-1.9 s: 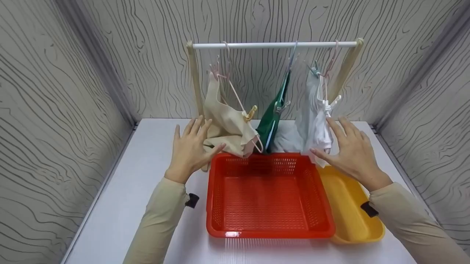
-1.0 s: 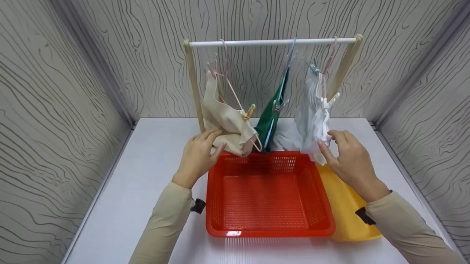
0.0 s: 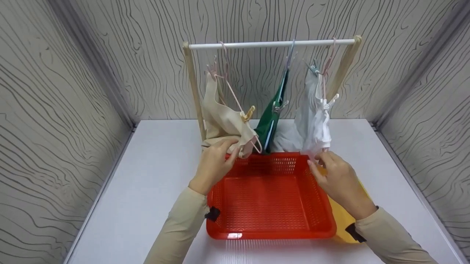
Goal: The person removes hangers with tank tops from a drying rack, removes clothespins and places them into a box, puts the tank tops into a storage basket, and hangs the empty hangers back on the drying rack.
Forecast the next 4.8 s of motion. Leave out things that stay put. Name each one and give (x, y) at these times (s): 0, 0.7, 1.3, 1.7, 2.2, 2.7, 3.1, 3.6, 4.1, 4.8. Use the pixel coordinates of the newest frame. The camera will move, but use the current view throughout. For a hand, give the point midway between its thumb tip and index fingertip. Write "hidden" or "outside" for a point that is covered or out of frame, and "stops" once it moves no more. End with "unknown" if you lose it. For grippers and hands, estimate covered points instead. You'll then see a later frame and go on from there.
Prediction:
pink plastic hanger: (232, 89) (232, 89) (232, 90) (231, 90) (223, 90) (219, 90) (218, 90) (218, 91) (213, 89) (212, 90)
pink clothespin: (213, 71) (213, 71) (213, 71) (214, 71) (221, 67) (229, 67) (231, 67) (234, 69) (230, 65) (230, 64)
yellow clothespin: (248, 114) (248, 114) (248, 114) (246, 115) (223, 119) (209, 119) (205, 117) (203, 117) (197, 117) (195, 121)
left hand: (244, 151) (251, 143) (257, 140) (254, 141) (235, 146) (218, 141) (213, 138) (210, 138) (207, 137) (206, 141)
right hand: (317, 169) (305, 177) (299, 183) (298, 184) (296, 186) (295, 188) (292, 190) (291, 192) (288, 192) (272, 191)

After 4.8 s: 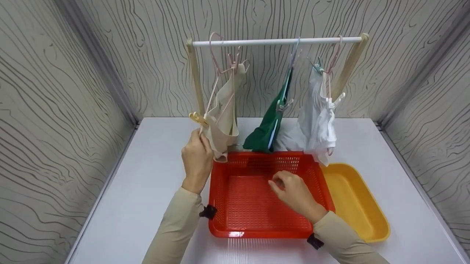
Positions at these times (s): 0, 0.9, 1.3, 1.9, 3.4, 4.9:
beige tank top: (222, 120) (223, 121) (225, 121) (227, 122) (225, 124) (222, 131)
yellow clothespin: (198, 119) (199, 126) (202, 127) (203, 128) (195, 127) (193, 130)
left hand: (209, 139) (212, 144) (214, 147) (215, 148) (208, 145) (205, 149)
right hand: (275, 190) (243, 176) (237, 167) (230, 164) (250, 148) (239, 170)

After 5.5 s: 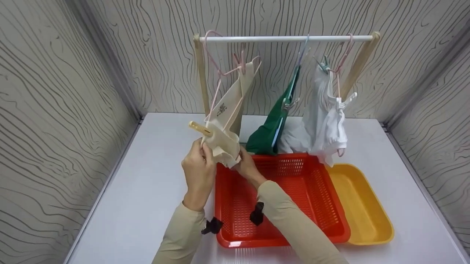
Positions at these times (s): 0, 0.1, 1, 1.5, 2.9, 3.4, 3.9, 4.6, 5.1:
beige tank top: (225, 127) (226, 126) (230, 124) (231, 123) (239, 125) (238, 136) stops
yellow clothespin: (200, 129) (200, 129) (195, 130) stops
left hand: (212, 148) (212, 148) (206, 149) stops

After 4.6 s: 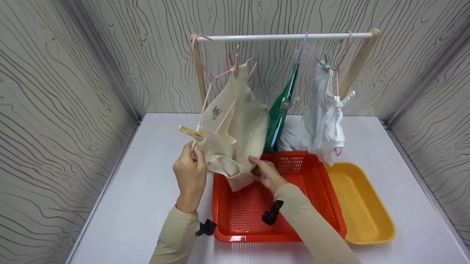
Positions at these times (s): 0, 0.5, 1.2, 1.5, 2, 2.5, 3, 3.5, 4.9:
pink plastic hanger: (210, 90) (211, 90) (210, 89) (208, 88) (203, 85) (196, 87) (193, 89) (198, 98) (207, 122)
beige tank top: (237, 133) (237, 133) (235, 131) (234, 129) (232, 126) (229, 130) (229, 135) (234, 148) (235, 171)
pink clothespin: (235, 64) (236, 63) (235, 63) (233, 61) (227, 57) (221, 59) (218, 62) (223, 71) (234, 98)
yellow clothespin: (191, 133) (191, 132) (190, 132) (188, 132) (182, 132) (177, 135) (173, 136) (176, 141) (179, 165)
left hand: (202, 152) (203, 152) (202, 152) (201, 151) (196, 151) (190, 152) (187, 155) (190, 161) (192, 184)
right hand: (254, 165) (255, 165) (256, 156) (257, 149) (256, 139) (252, 143) (255, 151) (261, 163) (263, 192)

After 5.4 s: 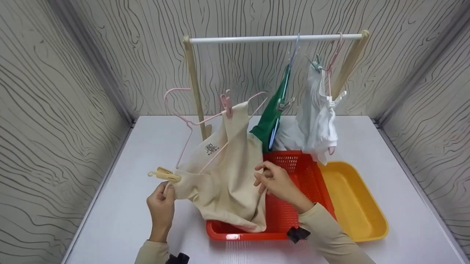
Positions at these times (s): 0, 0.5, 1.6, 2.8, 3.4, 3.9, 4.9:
pink plastic hanger: (194, 131) (188, 141) (245, 168) (274, 152) (273, 152) (279, 155) (284, 163)
beige tank top: (228, 175) (228, 178) (244, 195) (258, 191) (259, 192) (260, 194) (261, 198)
pink clothespin: (227, 105) (225, 115) (295, 162) (321, 154) (316, 154) (317, 161) (325, 172)
yellow clothespin: (167, 175) (161, 183) (190, 187) (219, 164) (221, 163) (224, 165) (227, 170)
left hand: (180, 192) (174, 196) (199, 201) (223, 180) (224, 179) (227, 182) (230, 187)
right hand: (260, 180) (265, 184) (278, 187) (316, 186) (327, 189) (341, 180) (330, 177)

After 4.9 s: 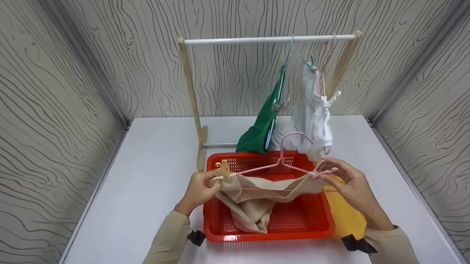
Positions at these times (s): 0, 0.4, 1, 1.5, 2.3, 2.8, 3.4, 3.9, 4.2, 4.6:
pink plastic hanger: (281, 163) (281, 163) (281, 163) (279, 161) (275, 156) stops
pink clothespin: (321, 172) (322, 172) (321, 174) (322, 172) (330, 176) (336, 189) (343, 192) (343, 198) (339, 203) hidden
right hand: (326, 176) (326, 177) (328, 185) (334, 187) (339, 184) (340, 193) (346, 198) (340, 206) (339, 212) (338, 217)

